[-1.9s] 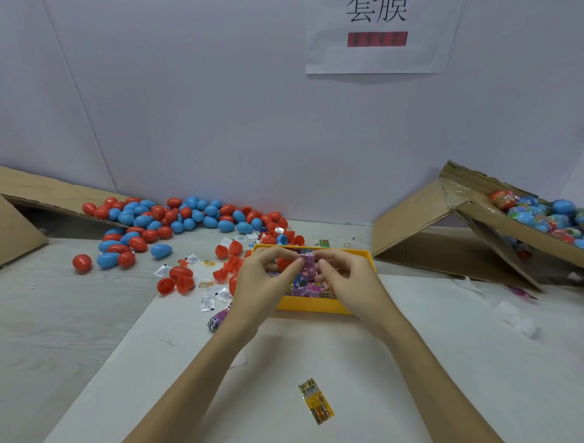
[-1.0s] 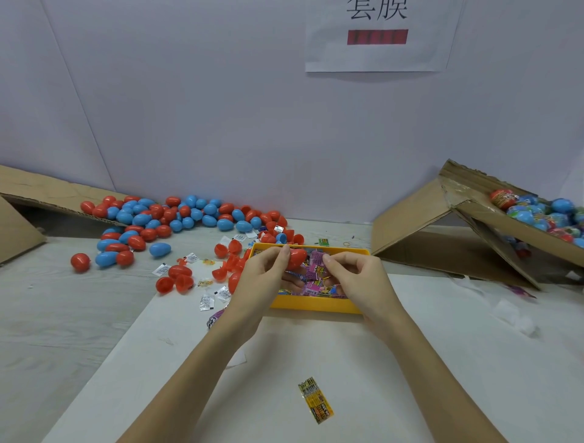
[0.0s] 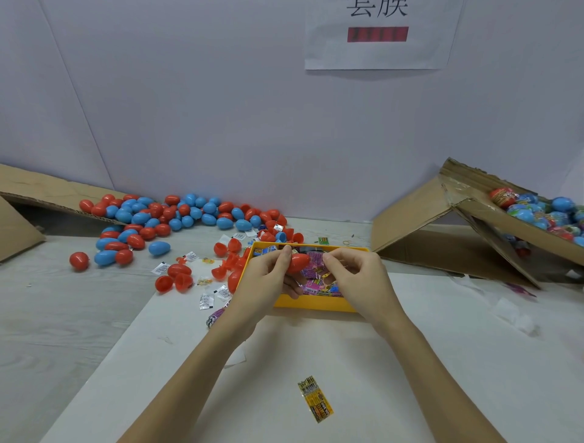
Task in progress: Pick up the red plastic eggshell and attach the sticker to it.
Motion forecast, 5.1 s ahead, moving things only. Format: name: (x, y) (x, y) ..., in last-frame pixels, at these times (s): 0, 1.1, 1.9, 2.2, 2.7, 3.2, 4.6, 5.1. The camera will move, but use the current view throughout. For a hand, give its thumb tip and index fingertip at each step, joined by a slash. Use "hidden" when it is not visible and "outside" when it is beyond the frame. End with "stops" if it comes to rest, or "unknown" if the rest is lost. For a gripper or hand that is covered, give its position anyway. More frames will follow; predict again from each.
red plastic egg: (298, 262) (305, 260) (301, 253) (288, 255) (295, 263) (299, 255) (301, 257) (306, 262)
purple sticker sleeve: (316, 260) (310, 250) (309, 250) (312, 262) (315, 246) (317, 260) (316, 250) (317, 256)
left hand: (290, 246)/(303, 257) (299, 252)/(308, 256) (298, 245)/(304, 241) (301, 251)/(303, 245) (312, 258)/(312, 255) (300, 251)/(302, 238) (310, 258)/(310, 243) (316, 264)/(313, 245)
right hand: (325, 253)/(318, 260) (315, 256)/(316, 245) (317, 254)/(315, 244) (318, 266)/(313, 257) (318, 251)/(314, 245) (324, 258)/(322, 260) (319, 255)/(319, 246) (322, 249)/(320, 249)

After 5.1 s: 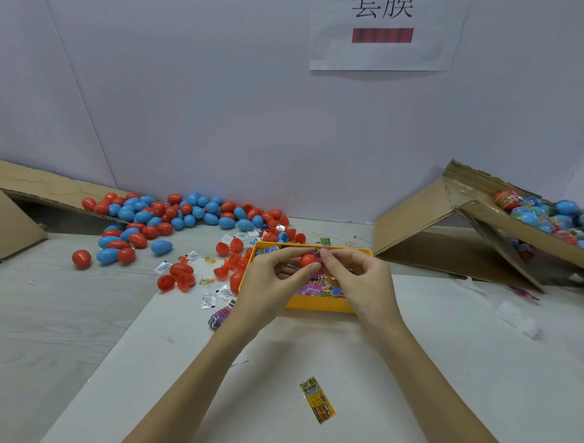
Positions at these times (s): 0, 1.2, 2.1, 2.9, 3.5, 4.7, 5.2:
red plastic egg: (309, 262) (306, 250) (307, 247) (305, 252) (311, 256) (313, 260) (312, 255)
left hand: (319, 264)/(316, 245) (310, 261)/(305, 226) (313, 263)/(306, 224) (308, 258)/(303, 216) (302, 257)/(311, 235) (303, 256)/(312, 238) (305, 258)/(307, 237)
right hand: (325, 250)/(323, 250) (317, 253)/(318, 247) (319, 252)/(317, 247) (310, 257)/(303, 263) (311, 254)/(297, 259) (317, 254)/(312, 243) (321, 250)/(318, 247)

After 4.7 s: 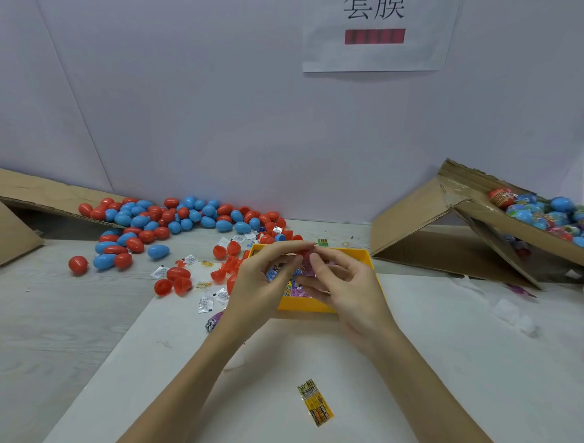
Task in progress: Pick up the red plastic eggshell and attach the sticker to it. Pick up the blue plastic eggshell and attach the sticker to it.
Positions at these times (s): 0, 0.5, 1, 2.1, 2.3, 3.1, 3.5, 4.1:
red plastic egg: (308, 262) (308, 257) (320, 251) (505, 206) stops
purple sticker sleeve: (309, 264) (308, 257) (320, 252) (504, 205) stops
blue plastic egg: (241, 227) (241, 227) (241, 227) (254, 222) (254, 223) (320, 264) (319, 263) (275, 247)
left hand: (299, 258)/(308, 240) (301, 260)/(303, 240) (294, 257)/(301, 239) (252, 219)/(255, 212) (249, 232)/(254, 214) (318, 262)/(320, 245) (321, 264)/(322, 250) (273, 244)/(269, 231)
right hand: (312, 256)/(308, 245) (316, 252)/(314, 249) (331, 249)/(326, 251) (346, 252)/(333, 261) (346, 252)/(333, 261) (327, 262)/(323, 253) (331, 258)/(325, 253) (312, 266)/(311, 264)

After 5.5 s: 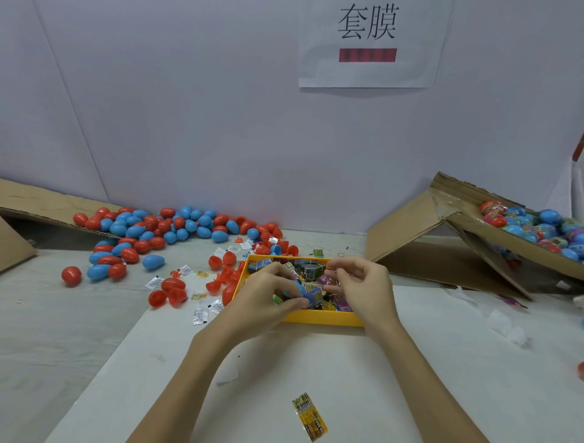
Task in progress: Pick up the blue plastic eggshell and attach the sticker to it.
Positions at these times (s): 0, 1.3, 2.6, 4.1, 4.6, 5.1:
blue plastic egg: (294, 290) (284, 274) (299, 272) (300, 259) (305, 260) (300, 255)
blue sticker sleeve: hidden (322, 264) (320, 269) (312, 254) (313, 265) (312, 257)
left hand: (308, 299)/(306, 303) (303, 290)/(300, 278) (308, 267)/(315, 274) (308, 271)/(298, 234) (297, 262)/(301, 238) (305, 271)/(296, 243)
right hand: (341, 270)/(330, 267) (335, 261)/(330, 255) (329, 260)/(323, 263) (317, 263)/(316, 252) (325, 255)/(314, 257) (315, 261)/(312, 245)

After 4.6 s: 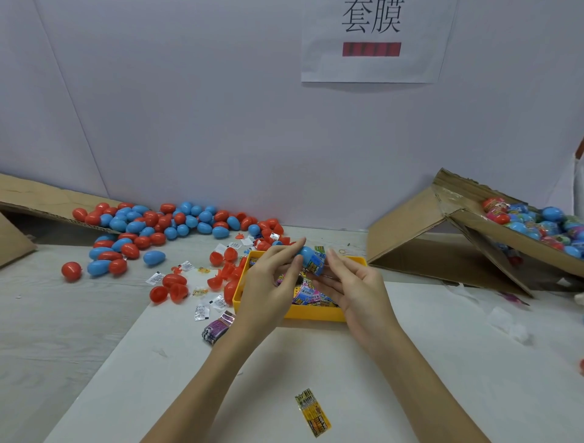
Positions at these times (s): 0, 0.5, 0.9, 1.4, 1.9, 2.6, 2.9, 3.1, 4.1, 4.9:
left hand: (300, 259)/(303, 234) (307, 267)/(299, 239) (308, 265)/(309, 232) (307, 264)/(306, 238) (311, 266)/(310, 242) (307, 264)/(312, 241) (312, 263)/(308, 245) (308, 264)/(306, 244) (300, 252)/(303, 239) (307, 256)/(310, 250)
right hand: (328, 251)/(316, 253) (318, 257)/(316, 241) (322, 257)/(312, 253) (316, 255)/(303, 259) (316, 253)/(303, 255) (313, 263)/(316, 243) (312, 264)/(315, 244) (311, 268)/(313, 244) (310, 273)/(315, 244) (318, 266)/(320, 257)

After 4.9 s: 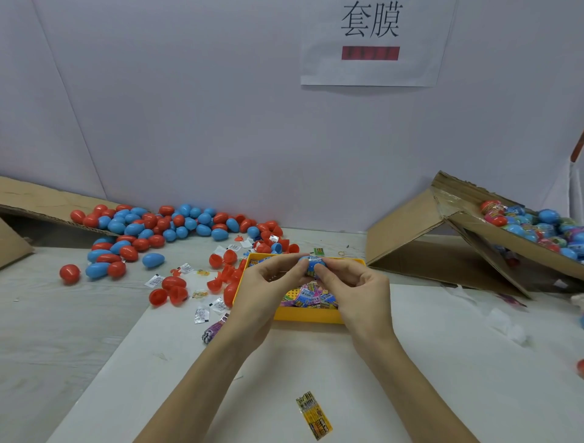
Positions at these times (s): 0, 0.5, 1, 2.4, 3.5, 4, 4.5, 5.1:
left hand: (307, 258)/(310, 253) (306, 261)/(311, 260) (301, 260)/(305, 252) (311, 270)/(302, 234) (306, 272)/(311, 251) (314, 272)/(311, 248) (313, 267)/(311, 251) (313, 275)/(314, 252)
right hand: (318, 268)/(320, 259) (313, 271)/(312, 264) (324, 264)/(322, 255) (316, 262)/(304, 268) (316, 262)/(308, 257) (315, 259)/(304, 259) (324, 255)/(310, 256) (334, 260)/(318, 267)

